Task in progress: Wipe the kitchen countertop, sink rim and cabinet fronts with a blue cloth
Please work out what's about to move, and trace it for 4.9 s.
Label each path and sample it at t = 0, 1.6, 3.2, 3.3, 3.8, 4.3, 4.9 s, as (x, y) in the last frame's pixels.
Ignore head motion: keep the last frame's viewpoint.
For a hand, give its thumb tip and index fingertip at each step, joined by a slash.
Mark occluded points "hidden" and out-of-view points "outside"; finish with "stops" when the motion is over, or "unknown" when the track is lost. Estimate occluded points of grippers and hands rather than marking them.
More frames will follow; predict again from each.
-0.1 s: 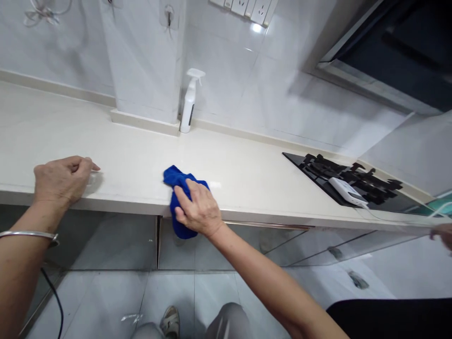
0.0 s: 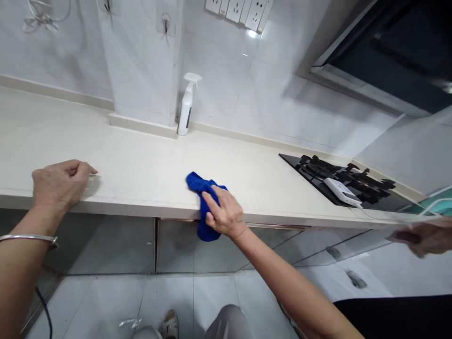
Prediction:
blue cloth: (208, 204) (225, 202) (239, 203) (260, 205) (307, 203) (217, 164) (203, 204)
left hand: (87, 167)/(95, 175) (148, 175)/(142, 181) unknown
right hand: (205, 213)/(202, 194) (214, 209)/(213, 191) (226, 207)/(226, 191) (252, 205)/(250, 191) (299, 188)/(295, 184) (205, 155)/(203, 150) (192, 214)/(182, 197)

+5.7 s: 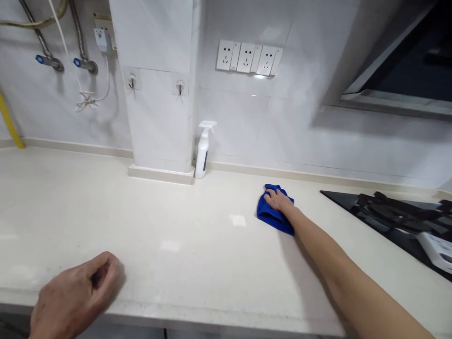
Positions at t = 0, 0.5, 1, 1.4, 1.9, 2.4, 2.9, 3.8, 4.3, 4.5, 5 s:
blue cloth: (275, 210) (194, 225) (151, 272) (164, 257) (164, 212) (122, 221) (65, 234) (48, 281) outside outside (78, 278)
left hand: (113, 267)/(107, 282) (114, 262)/(115, 271) (99, 259)/(113, 246) (182, 268)/(182, 240) (172, 220)/(174, 206) unknown
right hand: (260, 195)/(261, 193) (180, 211)/(181, 201) (194, 225)/(191, 214) (225, 246)/(214, 236) (226, 249)/(215, 237) (227, 249)/(216, 238) (224, 248)/(214, 238) (229, 248)/(220, 240) (232, 247)/(225, 238) (232, 247)/(223, 238) (230, 247)/(219, 239)

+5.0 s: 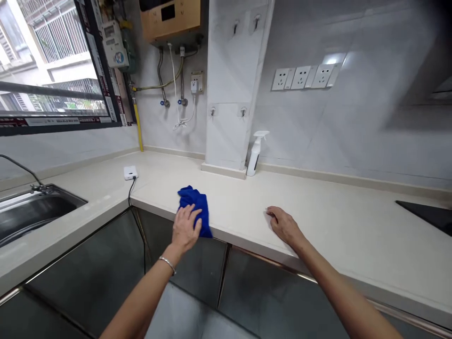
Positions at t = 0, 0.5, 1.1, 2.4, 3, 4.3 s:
blue cloth: (194, 209) (247, 227) (186, 203) (236, 227) (206, 216) (205, 219)
left hand: (199, 219)/(200, 211) (248, 247)/(253, 236) (183, 210)/(184, 204) (245, 236)/(243, 216) (208, 209)/(201, 197) (205, 212)/(206, 205)
right hand: (274, 219)/(266, 214) (274, 219)/(266, 214) (276, 219)/(267, 212) (281, 219)/(271, 213) (277, 218)/(268, 211) (283, 221)/(275, 218)

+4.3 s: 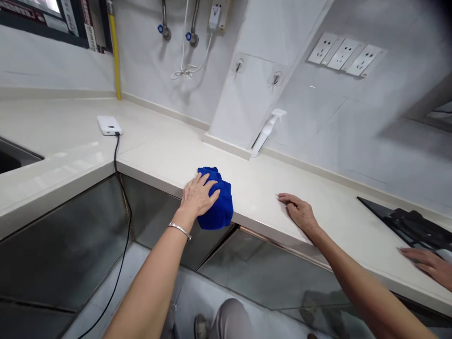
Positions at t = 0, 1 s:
left hand: (218, 191)/(215, 182) (166, 186)/(171, 173)
right hand: (288, 206)/(278, 202) (196, 208)/(193, 183)

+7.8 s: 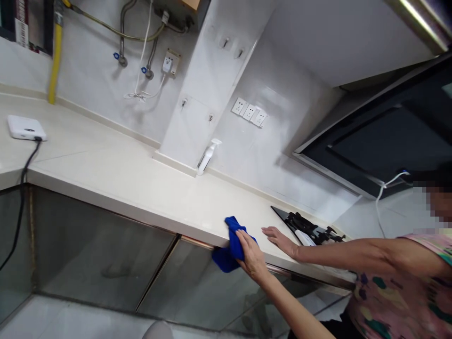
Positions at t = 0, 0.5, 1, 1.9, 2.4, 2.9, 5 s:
blue cloth: (232, 245) (237, 243) (141, 213) (64, 192) (112, 209) (106, 212) hidden
right hand: (240, 253)/(238, 232) (236, 249)/(238, 231) (136, 217)/(135, 200) (54, 190)/(45, 175) (107, 210)/(96, 195) (110, 207)/(110, 188) unknown

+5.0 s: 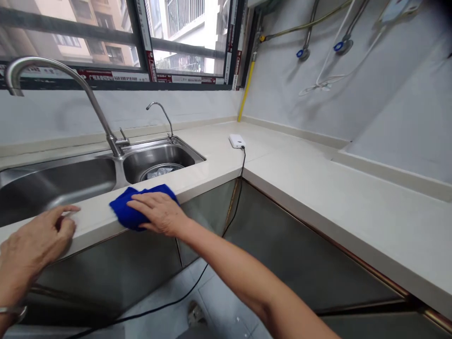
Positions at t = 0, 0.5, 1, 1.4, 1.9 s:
blue cloth: (142, 206) (219, 174) (227, 172) (205, 182) (126, 215)
right hand: (137, 223)/(127, 205) (215, 187)/(211, 168) (229, 184)/(222, 165) (205, 196)/(197, 177) (123, 237)/(107, 211)

